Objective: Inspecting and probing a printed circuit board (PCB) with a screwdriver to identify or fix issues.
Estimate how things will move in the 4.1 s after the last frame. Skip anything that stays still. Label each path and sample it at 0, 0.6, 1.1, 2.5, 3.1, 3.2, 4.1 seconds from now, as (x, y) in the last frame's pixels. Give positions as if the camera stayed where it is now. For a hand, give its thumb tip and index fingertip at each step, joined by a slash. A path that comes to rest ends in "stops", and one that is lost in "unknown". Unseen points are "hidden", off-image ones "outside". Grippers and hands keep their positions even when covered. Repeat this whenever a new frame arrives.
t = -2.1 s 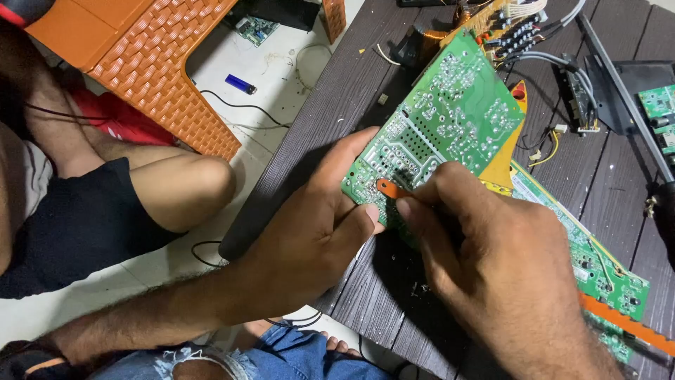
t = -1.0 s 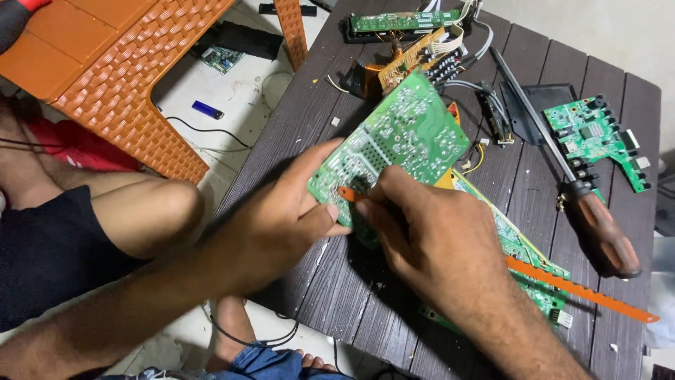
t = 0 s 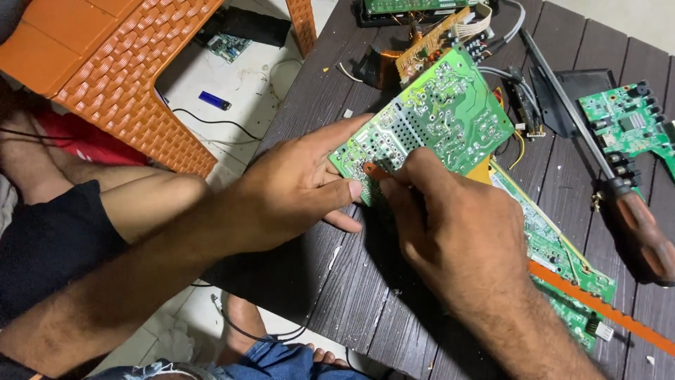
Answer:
green rectangular circuit board: (427, 125) (427, 128) (420, 128) (424, 123) (424, 120) (425, 123) (423, 144)
orange hacksaw blade: (543, 273) (538, 278) (538, 274) (550, 271) (547, 274) (554, 265) (540, 210)
left hand: (357, 200)/(379, 118) (356, 199)/(381, 125) (352, 195)/(376, 120) (354, 196)/(385, 122) (353, 194)/(378, 121) (358, 193)/(381, 119) (365, 170)/(385, 118)
right hand: (395, 191)/(409, 196) (393, 188)/(409, 195) (385, 190)/(414, 200) (395, 184)/(417, 194) (386, 187)/(414, 195) (401, 202)/(416, 199) (578, 108)/(596, 81)

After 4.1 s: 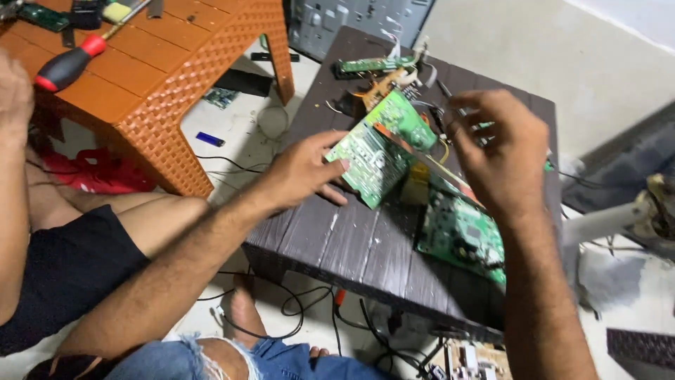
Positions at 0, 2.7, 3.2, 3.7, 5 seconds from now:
green rectangular circuit board: (380, 150) (386, 150) (393, 148) (397, 166) (384, 149)
orange hacksaw blade: (435, 166) (435, 166) (435, 166) (435, 166) (515, 191)
left hand: (345, 167)/(355, 136) (349, 161)/(361, 145) (356, 163)/(369, 151) (363, 171)/(374, 170) (350, 172)/(356, 164)

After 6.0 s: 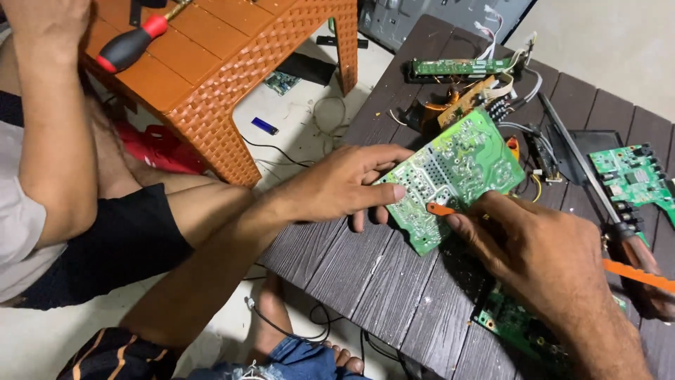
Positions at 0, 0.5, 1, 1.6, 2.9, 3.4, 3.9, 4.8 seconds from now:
green rectangular circuit board: (448, 177) (455, 174) (464, 177) (462, 181) stops
orange hacksaw blade: (614, 267) (637, 283) (597, 282) (561, 274) (570, 269) (571, 275) (565, 276) (564, 272)
left hand: (396, 195)/(417, 158) (393, 197)/(418, 143) (398, 199)/(427, 146) (398, 202)/(426, 148) stops
right hand: (459, 226)/(485, 228) (469, 216)/(482, 215) (464, 213)/(442, 184) (452, 210)/(430, 182) (450, 212)/(433, 185) (447, 217)/(429, 188) (454, 214)/(432, 187) (453, 208)/(433, 188)

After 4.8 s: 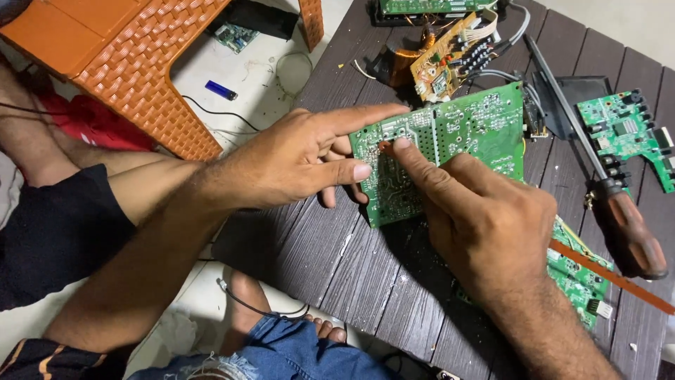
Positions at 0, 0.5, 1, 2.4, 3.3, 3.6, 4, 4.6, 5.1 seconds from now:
orange hacksaw blade: (561, 249) (567, 245) (565, 250) (564, 254) (563, 263) (566, 258) (573, 259) (577, 255) (582, 263)
left hand: (364, 178)/(398, 109) (363, 182)/(396, 114) (362, 182)/(395, 115) stops
right hand: (429, 173)/(406, 151) (423, 183)/(404, 159) (429, 178)/(402, 155) (425, 184)/(409, 161) (428, 183)/(407, 160) (420, 194)/(403, 170) (438, 190)/(418, 156) (428, 178)/(425, 170) (422, 192)/(424, 185)

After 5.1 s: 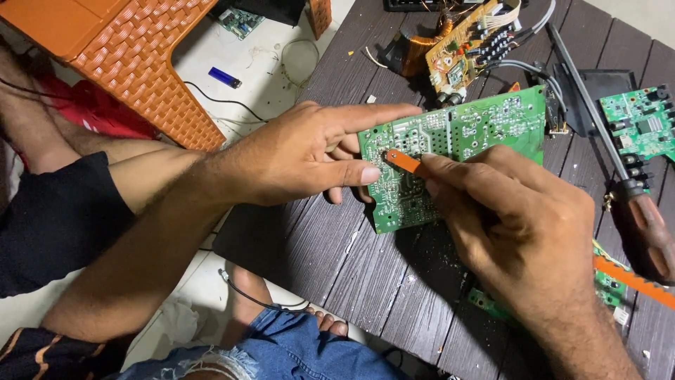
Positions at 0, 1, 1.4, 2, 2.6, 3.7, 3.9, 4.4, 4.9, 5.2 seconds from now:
orange hacksaw blade: (604, 266) (579, 279) (576, 274) (572, 287) (560, 287) (554, 285) (557, 287) (563, 294) (561, 289) (584, 295)
right hand: (434, 186)/(437, 179) (432, 186)/(410, 166) (435, 188)/(410, 162) (426, 187)/(412, 160) (420, 184)/(410, 156) (419, 179)/(408, 150) (421, 181)/(408, 156) (423, 189)/(410, 163) (423, 182)/(408, 158) (432, 184)/(424, 163)

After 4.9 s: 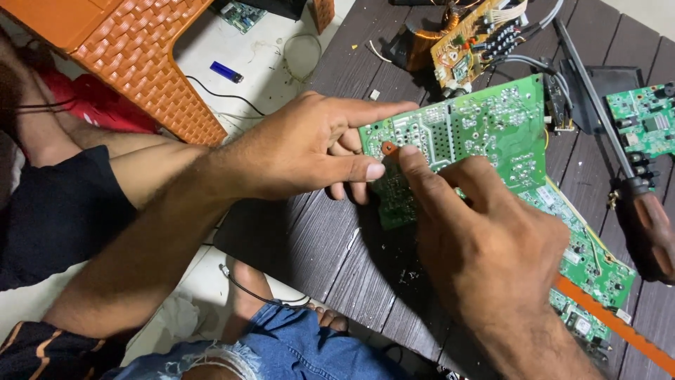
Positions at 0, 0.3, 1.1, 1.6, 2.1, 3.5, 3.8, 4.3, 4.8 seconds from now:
orange hacksaw blade: (567, 288) (592, 295) (565, 292) (571, 306) (568, 302) (412, 163) (622, 253) (599, 250) (603, 246)
left hand: (373, 180)/(409, 106) (375, 179)/(408, 108) (374, 181)/(409, 107) (374, 180)/(407, 104) (372, 179)/(409, 106) (368, 180)/(401, 118) (373, 184)/(413, 114) stops
right hand: (426, 179)/(411, 154) (436, 180)/(428, 159) (426, 181)/(409, 155) (432, 189)/(411, 160) (431, 196)/(410, 156) (451, 180)/(449, 167) (436, 178)/(434, 172) (419, 177)/(422, 183) (420, 173)/(425, 177)

